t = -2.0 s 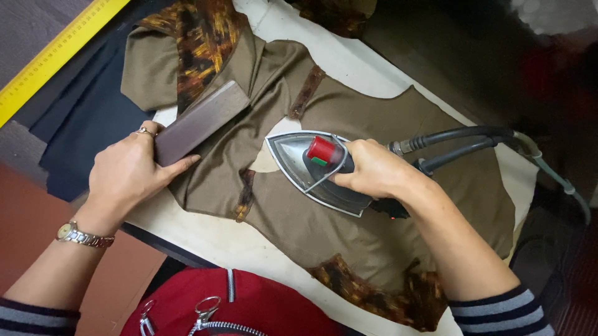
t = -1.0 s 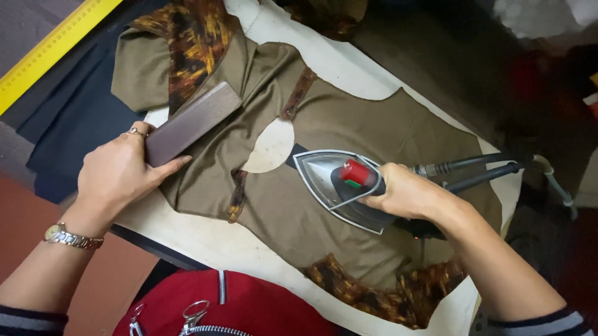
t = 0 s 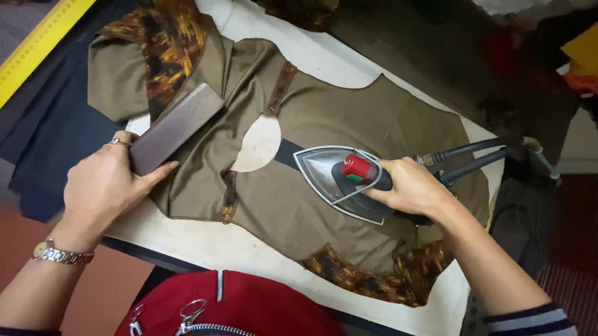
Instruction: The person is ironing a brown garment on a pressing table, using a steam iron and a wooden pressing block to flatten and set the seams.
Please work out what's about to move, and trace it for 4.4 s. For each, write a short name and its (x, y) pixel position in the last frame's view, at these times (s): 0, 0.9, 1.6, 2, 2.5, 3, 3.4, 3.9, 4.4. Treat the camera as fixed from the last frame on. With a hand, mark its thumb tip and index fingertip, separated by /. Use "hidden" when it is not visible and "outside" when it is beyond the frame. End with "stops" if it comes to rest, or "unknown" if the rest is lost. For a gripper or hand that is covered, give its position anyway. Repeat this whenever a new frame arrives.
right hand: (363, 192)/(364, 180) (363, 192)/(366, 181) (363, 191)/(364, 180) (363, 191)/(363, 178) (362, 191)/(361, 175) (360, 189)/(359, 174) (358, 189)/(357, 171) (358, 188)/(357, 172) (355, 186)/(351, 164)

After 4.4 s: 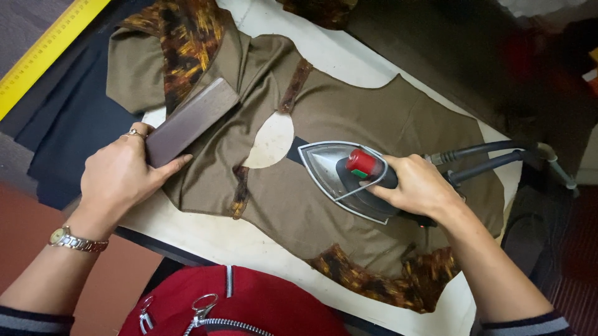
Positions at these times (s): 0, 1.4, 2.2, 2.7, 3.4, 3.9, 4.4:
steam iron with red knob: (358, 179) (318, 165) (362, 182) stops
right hand: (367, 187)/(364, 165) (324, 169)/(334, 164) (374, 192)/(384, 192) (374, 191)/(376, 175) (374, 190)/(372, 171) stops

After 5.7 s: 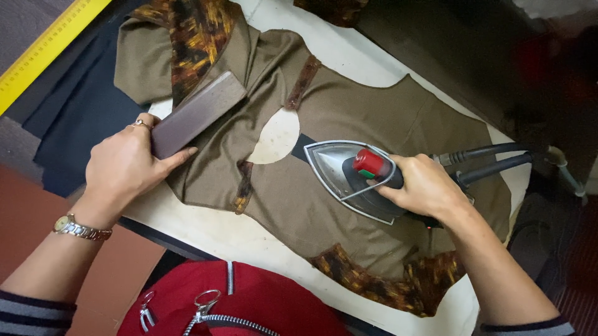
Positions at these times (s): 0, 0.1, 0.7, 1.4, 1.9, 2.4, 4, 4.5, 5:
steam iron with red knob: (364, 179) (364, 179) (355, 176) (326, 161) (321, 160) (321, 160) (369, 188) stops
dark wooden pressing block: (175, 131) (175, 130) (174, 131) (173, 131) (174, 131) (175, 131) (173, 124) (154, 142) (154, 142)
left hand: (194, 152)/(149, 139) (194, 152)/(149, 137) (193, 152)/(147, 137) (192, 152)/(144, 141) (192, 152)/(147, 137) (192, 152)/(148, 139) (210, 159)/(175, 110) unknown
right hand: (375, 187)/(375, 169) (374, 187)/(378, 173) (368, 182)/(371, 171) (333, 166)/(340, 154) (326, 166)/(336, 159) (328, 166)/(332, 157) (374, 198)/(384, 189) stops

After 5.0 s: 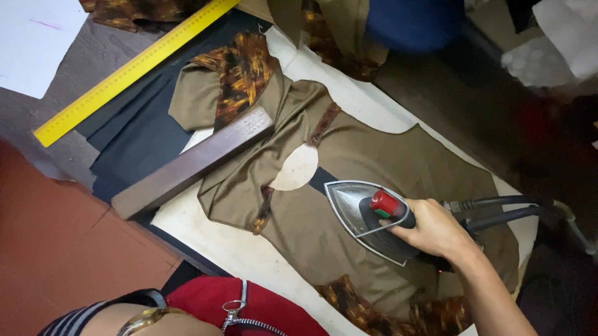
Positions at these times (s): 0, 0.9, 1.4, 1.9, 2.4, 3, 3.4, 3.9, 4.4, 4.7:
steam iron with red knob: (379, 220) (376, 222) (375, 221) (374, 220) (373, 219) (371, 217) (369, 216) (362, 212) (350, 206) (344, 201)
dark wooden pressing block: (192, 163) (201, 158) stops
right hand: (386, 230)/(396, 225) (381, 231)/(396, 229) (379, 232)/(395, 228) (378, 226)/(385, 219) (376, 225)/(384, 220) (374, 224)/(383, 219) (372, 223)/(380, 218) (364, 218)/(377, 215) (352, 209)/(367, 206) (345, 206)/(362, 204)

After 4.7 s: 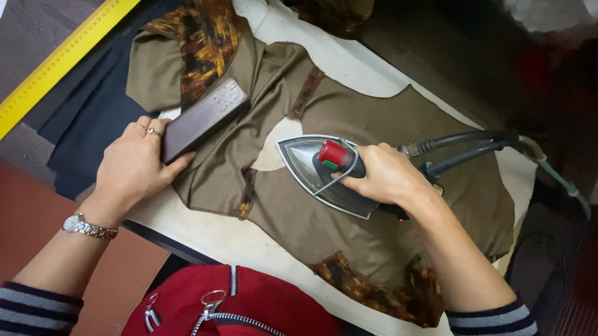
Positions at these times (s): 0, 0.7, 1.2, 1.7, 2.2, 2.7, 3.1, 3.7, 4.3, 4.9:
steam iron with red knob: (334, 174) (347, 182) (358, 191) (360, 200) (365, 195) (367, 192) (361, 191) (512, 266) (533, 64) (470, 11)
dark wooden pressing block: (178, 136) (170, 143) (171, 146) (172, 140) (196, 143) (196, 158) (211, 157) (300, 163) (342, 183) (324, 172)
left hand: (190, 157)/(167, 126) (177, 168)/(148, 136) (161, 180)/(136, 154) (167, 178)/(142, 148) (203, 185)/(171, 155) (212, 197)/(175, 184) (220, 188)/(182, 169) (304, 186)/(293, 152) (337, 202)/(333, 169) (334, 193)/(335, 166)
right hand: (336, 179)/(353, 175) (364, 190)/(379, 191) (368, 197)/(377, 190) (361, 195)/(373, 188) (364, 196)/(377, 187) (363, 192)/(386, 191) (366, 199)/(374, 196) (504, 268)/(508, 266) (518, 66)/(532, 89) (479, 19)/(506, 12)

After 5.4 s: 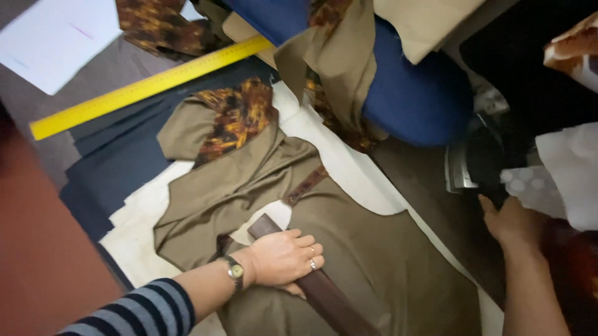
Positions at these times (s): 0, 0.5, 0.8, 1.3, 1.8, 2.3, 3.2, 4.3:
dark wooden pressing block: (308, 278) (306, 272) (303, 273) (315, 278) (307, 285) (294, 297) (310, 307) (312, 305)
left hand: (305, 298)/(310, 262) (306, 302)/(314, 263) (308, 311)/(313, 266) (169, 227)/(177, 212) (198, 222)/(209, 207) (207, 221)/(213, 205) stops
right hand: (480, 196)/(515, 198) (482, 197)/(520, 184) (484, 196)/(526, 174) (313, 292)/(329, 259) (296, 294)/(314, 270) (282, 309)/(302, 279) (299, 321)/(320, 296) (304, 318)/(328, 293)

